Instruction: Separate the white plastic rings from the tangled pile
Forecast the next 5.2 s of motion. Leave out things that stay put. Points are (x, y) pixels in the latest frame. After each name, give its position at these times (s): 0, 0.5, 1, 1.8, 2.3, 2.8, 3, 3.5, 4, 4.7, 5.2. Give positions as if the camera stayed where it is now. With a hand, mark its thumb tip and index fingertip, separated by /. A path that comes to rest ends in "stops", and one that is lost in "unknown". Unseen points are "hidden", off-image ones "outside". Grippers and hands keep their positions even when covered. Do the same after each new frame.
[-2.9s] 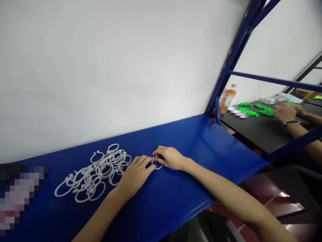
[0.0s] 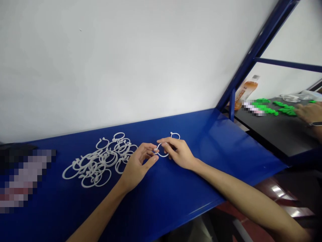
white plastic ring: (163, 150) (160, 156) (159, 161) (175, 137) (171, 139) stops
white plastic ring: hidden hidden hidden hidden hidden (149, 154) (161, 161) (159, 162) (159, 164) (172, 134) (170, 135)
left hand: (157, 155)/(155, 149) (154, 151)/(154, 150) (153, 155)/(150, 150) (123, 142)/(122, 140) (122, 144)/(124, 144) (145, 149)/(144, 146) (154, 155)/(156, 154) (151, 152)/(154, 156) (152, 156)/(152, 158) (131, 146)/(132, 147) (145, 149)/(146, 150)
right hand: (164, 144)/(158, 142) (161, 150)/(156, 144) (159, 156)/(158, 156) (175, 132)/(173, 127) (172, 133)/(170, 131) (158, 154)/(153, 143) (157, 155)/(155, 156) (160, 157)/(155, 159) (158, 161)/(155, 160) (174, 131)/(171, 129) (156, 161)/(151, 148)

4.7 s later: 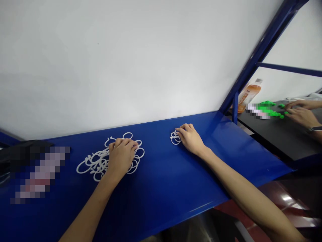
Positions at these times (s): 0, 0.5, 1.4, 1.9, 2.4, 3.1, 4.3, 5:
white plastic ring: hidden (153, 155) (165, 156) (164, 154) (161, 166) (173, 137) (170, 137) (170, 137)
white plastic ring: hidden hidden (136, 144) (136, 144) (136, 144) (147, 145) (164, 153) (162, 154)
left hand: (137, 146)/(138, 147) (150, 148)/(151, 149) (163, 157)/(163, 157) (158, 150)/(156, 144) (154, 154)/(157, 152) (156, 154)/(154, 150) (159, 156)/(160, 147) (155, 152)/(154, 156)
right hand: (178, 132)/(174, 130) (160, 159)/(156, 148) (163, 154)/(163, 153) (165, 149)/(161, 149) (162, 163)/(162, 165) (175, 132)/(174, 133) (165, 148)/(163, 147) (160, 157)/(158, 155)

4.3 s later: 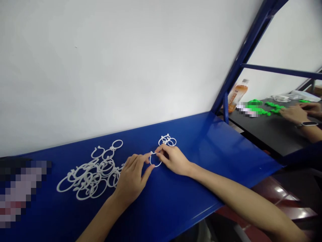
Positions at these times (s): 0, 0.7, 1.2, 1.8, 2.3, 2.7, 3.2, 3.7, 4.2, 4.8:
white plastic ring: (155, 160) (153, 161) (154, 167) (151, 173) (149, 164) (157, 138) (162, 136) stops
white plastic ring: hidden hidden hidden hidden hidden (131, 162) (133, 166) (144, 163) (152, 165) (155, 172)
left hand: (151, 164)/(152, 154) (147, 160)/(146, 163) (148, 160)/(145, 167) (148, 161)/(148, 164) (146, 159)/(150, 156) (134, 158)/(139, 149) (135, 159)/(135, 160) (142, 156)/(139, 159) (151, 166)/(149, 165) (146, 162)/(148, 166)
right hand: (158, 154)/(156, 153) (151, 165)/(150, 162) (154, 162)/(152, 160) (152, 167)/(156, 168) (156, 160)/(153, 160) (164, 138)/(163, 138) (167, 134)/(167, 135) (152, 169)/(147, 158) (153, 169)/(154, 170) (152, 167)/(154, 169)

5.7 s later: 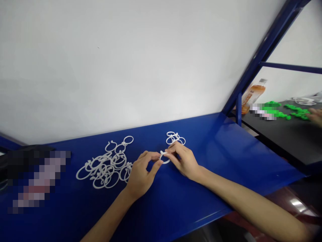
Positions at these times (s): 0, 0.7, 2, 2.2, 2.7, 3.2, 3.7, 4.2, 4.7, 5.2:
white plastic ring: (165, 157) (165, 143) (169, 140) stops
white plastic ring: (128, 140) (128, 140) (135, 146) (134, 142) (159, 158) (161, 167) (163, 173) (162, 175) (185, 136) (183, 136)
left hand: (161, 159)/(161, 158) (155, 155)/(153, 147) (132, 149)/(132, 148) (133, 146)/(133, 146) (157, 159)/(160, 157) (157, 159)/(157, 158) (156, 162)/(156, 168) (159, 163)/(156, 172) (134, 148)/(130, 148) (137, 153)/(139, 150)
right hand: (166, 155)/(167, 155) (171, 146)/(171, 145) (184, 129)/(182, 131) (183, 129)/(182, 128) (163, 159)/(160, 155) (163, 165)/(162, 165) (163, 169)/(162, 170) (161, 170)/(161, 171) (183, 137)/(184, 136) (184, 135)/(185, 135)

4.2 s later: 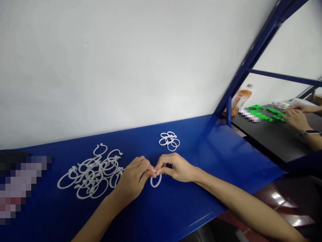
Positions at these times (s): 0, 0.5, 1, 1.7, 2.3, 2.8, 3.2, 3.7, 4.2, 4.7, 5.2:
white plastic ring: (156, 179) (179, 138) (178, 137) (179, 137) (179, 137) (179, 137) (179, 137) (179, 137) (179, 137) hidden hidden
white plastic ring: hidden hidden hidden (148, 160) (161, 163) (162, 163) (160, 162) (158, 166) (157, 175) (179, 139) (178, 138)
white plastic ring: hidden hidden hidden (146, 165) (151, 166) (146, 161) (146, 156) (146, 156) (146, 156) (144, 159) (140, 158)
left hand: (153, 167)/(150, 176) (127, 151)/(122, 151) (129, 156)/(132, 153) (144, 159)/(146, 157) (155, 170)/(155, 152) (149, 167)/(150, 155) (154, 163)/(153, 162) (151, 160)/(150, 162) (149, 163)/(150, 172) (145, 166)/(146, 162) (147, 162)/(143, 161)
right hand: (155, 174)/(155, 175) (177, 138)/(179, 138) (178, 137)/(180, 137) (157, 169)/(153, 148) (158, 162)/(157, 163) (160, 158)/(158, 159) (157, 162)/(155, 156) (159, 162)/(157, 161) (158, 175)/(155, 177) (178, 141)/(180, 142) (174, 141)/(180, 143)

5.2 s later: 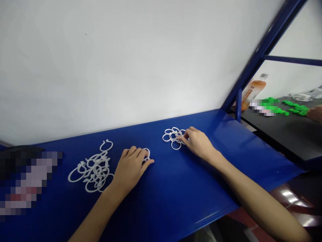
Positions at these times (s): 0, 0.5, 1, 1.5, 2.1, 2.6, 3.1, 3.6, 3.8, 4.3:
white plastic ring: (144, 155) (158, 162) (161, 156) (163, 165) (160, 163) (162, 174) (179, 136) (177, 137) hidden hidden
white plastic ring: hidden hidden hidden hidden hidden hidden (147, 164) (151, 160) (157, 162) (160, 167)
left hand: (152, 158)/(148, 157) (161, 165)/(158, 163) (156, 159)/(156, 150) (159, 164)/(157, 163) (157, 159)/(152, 164) (160, 163)/(154, 169) (154, 168)/(150, 154) (156, 164)/(153, 148) (160, 166)/(159, 149) (156, 159)/(156, 160)
right hand: (179, 137)/(185, 139) (162, 162)/(158, 160) (163, 162)/(159, 158) (161, 161)/(161, 162) (162, 161)/(162, 160) (163, 170)/(159, 170) (179, 135)/(179, 135) (176, 135)/(176, 135) (164, 155)/(162, 149) (160, 163)/(161, 163)

